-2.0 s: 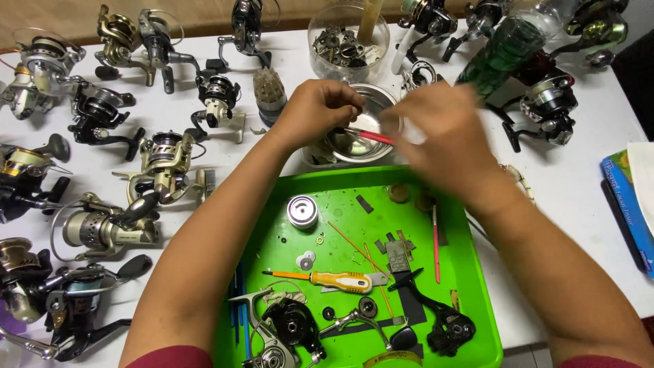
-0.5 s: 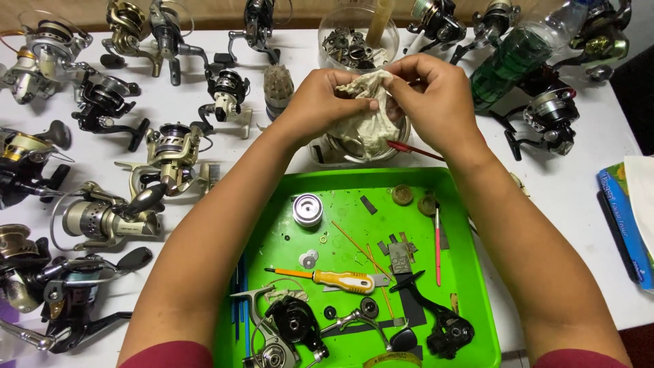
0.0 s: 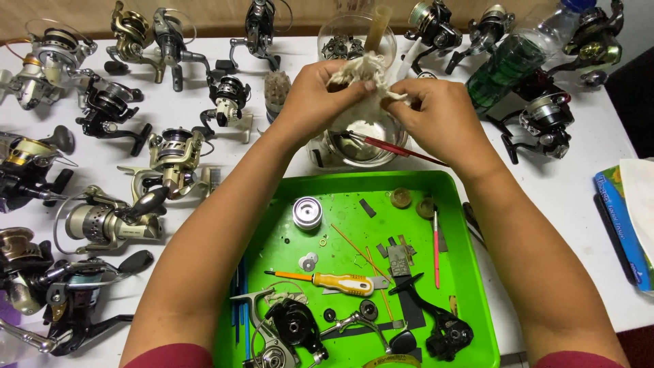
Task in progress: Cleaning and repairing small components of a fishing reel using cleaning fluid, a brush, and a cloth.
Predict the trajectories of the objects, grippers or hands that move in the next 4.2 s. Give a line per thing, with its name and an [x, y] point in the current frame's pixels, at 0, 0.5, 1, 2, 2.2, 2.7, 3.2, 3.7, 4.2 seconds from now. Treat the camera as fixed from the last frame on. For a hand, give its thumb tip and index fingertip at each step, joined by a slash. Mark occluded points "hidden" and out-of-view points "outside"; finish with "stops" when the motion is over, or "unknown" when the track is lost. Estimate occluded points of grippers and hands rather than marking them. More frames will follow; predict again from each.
crumpled off-white cloth: [368, 74] [373, 80] [380, 80] [381, 92] [364, 117] [395, 93] [395, 83] [380, 83] [363, 96]
left hand: [374, 86]/[373, 78] [381, 95]/[375, 86] [385, 84]/[384, 61] [332, 40]/[350, 9] [333, 44]/[357, 4] [277, 22]/outside [314, 38]/[358, 10] [317, 27]/[350, 17] [345, 39]/[372, 12]
right hand: [387, 102]/[382, 101] [386, 93]/[383, 74] [391, 93]/[387, 85] [391, 103]/[391, 74] [388, 124]/[359, 102] [410, 93]/[404, 79] [391, 87]/[391, 71] [385, 102]/[380, 85] [383, 114]/[355, 100]

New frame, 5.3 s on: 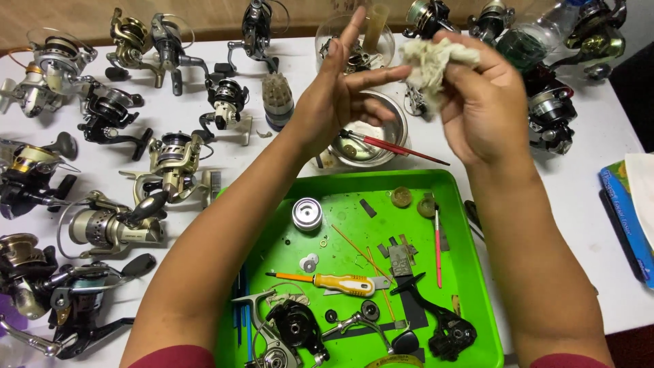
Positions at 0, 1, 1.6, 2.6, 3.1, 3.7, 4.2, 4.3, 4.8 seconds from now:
crumpled off-white cloth: [433, 63] [399, 87] [395, 108] [395, 90] [407, 94] [398, 107] [394, 110] [397, 110] [391, 114]
left hand: [332, 45]/[355, 11] [383, 82]/[397, 79] [390, 80]/[400, 89] [385, 85]/[386, 79] [402, 117]/[398, 84] [385, 87]/[392, 81] [386, 92]/[395, 85] [395, 97]/[398, 88] [385, 95]/[387, 86]
right hand: [441, 64]/[438, 39] [385, 83]/[387, 75] [404, 97]/[403, 89] [420, 90]/[423, 83] [403, 97]/[404, 105] [404, 104]/[415, 89] [408, 99]/[407, 88] [405, 105]/[404, 90] [404, 107]/[402, 88]

